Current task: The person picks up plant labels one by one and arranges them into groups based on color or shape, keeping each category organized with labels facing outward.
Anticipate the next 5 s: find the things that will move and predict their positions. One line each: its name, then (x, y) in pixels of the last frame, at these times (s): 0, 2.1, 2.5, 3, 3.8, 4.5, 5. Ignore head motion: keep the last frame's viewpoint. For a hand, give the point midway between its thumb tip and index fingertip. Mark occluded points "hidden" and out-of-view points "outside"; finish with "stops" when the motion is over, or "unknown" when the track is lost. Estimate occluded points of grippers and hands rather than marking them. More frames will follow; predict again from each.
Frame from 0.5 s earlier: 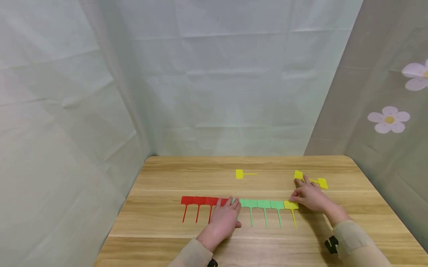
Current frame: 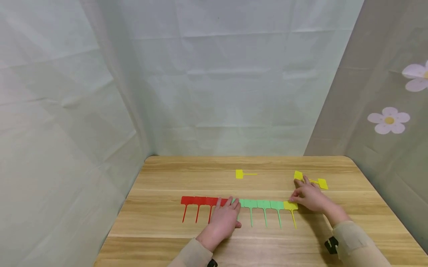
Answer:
right hand: (284, 203) (268, 192) (257, 184) (250, 176) (249, 176) (251, 173) (252, 173)

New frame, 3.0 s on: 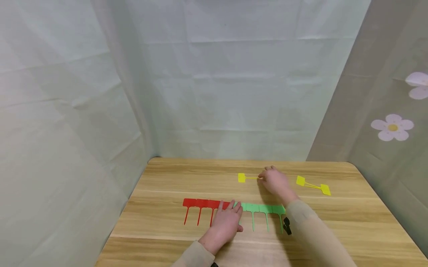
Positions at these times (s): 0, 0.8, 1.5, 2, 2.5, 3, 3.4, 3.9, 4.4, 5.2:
yellow plant label: (244, 178) (244, 178) (244, 176) (245, 176) (244, 175) (245, 176) (245, 174) (253, 169) (277, 183) (311, 209)
right hand: (252, 180) (251, 179) (253, 176) (254, 177) (254, 176) (254, 177) (256, 179) (260, 181) (282, 198) (317, 229)

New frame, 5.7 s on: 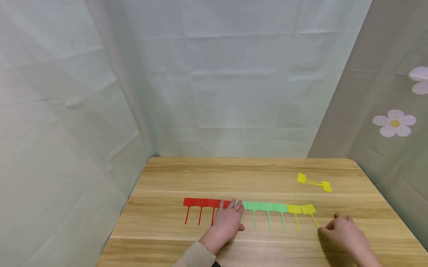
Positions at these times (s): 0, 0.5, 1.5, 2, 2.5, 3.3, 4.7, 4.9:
right hand: (314, 233) (311, 234) (308, 235) (308, 235) (310, 233) (316, 214) (316, 191) (316, 191)

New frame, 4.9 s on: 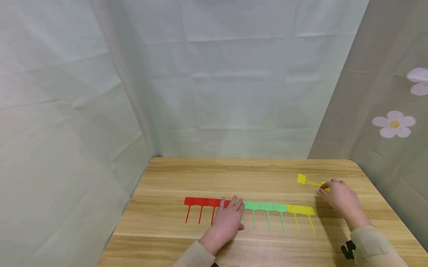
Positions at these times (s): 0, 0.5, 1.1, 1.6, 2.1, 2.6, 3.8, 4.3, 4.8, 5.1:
yellow plant label: (304, 179) (304, 179) (304, 179) (304, 179) (304, 179) (304, 179) (304, 179) (308, 177) (316, 185) (319, 195)
left hand: (237, 217) (239, 217) (263, 218) (263, 218) unknown
right hand: (316, 191) (317, 190) (319, 187) (316, 184) (314, 183) (316, 185) (316, 186) (319, 187) (324, 200) (326, 212)

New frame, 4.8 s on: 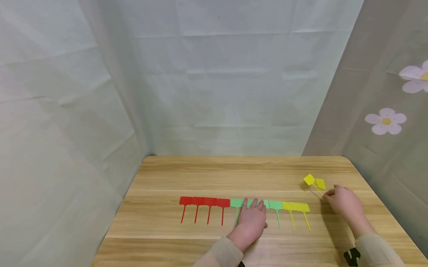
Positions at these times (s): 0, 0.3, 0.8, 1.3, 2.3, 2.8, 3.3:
yellow plant label: (311, 182) (314, 192) (316, 205) (321, 204) (317, 211) stops
right hand: (319, 197) (321, 209) (324, 223) (325, 226) (321, 233) stops

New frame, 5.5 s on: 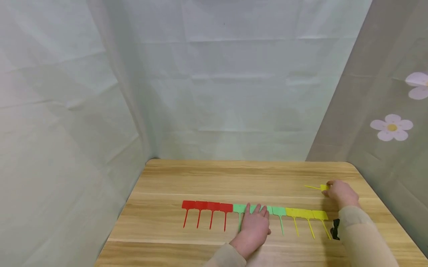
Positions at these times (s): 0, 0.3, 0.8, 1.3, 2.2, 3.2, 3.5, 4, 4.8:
yellow plant label: (322, 188) (323, 187) (323, 187) (326, 188) (342, 192) (350, 217) (338, 217) stops
right hand: (320, 189) (320, 189) (321, 190) (323, 192) (335, 194) (340, 213) (330, 212) stops

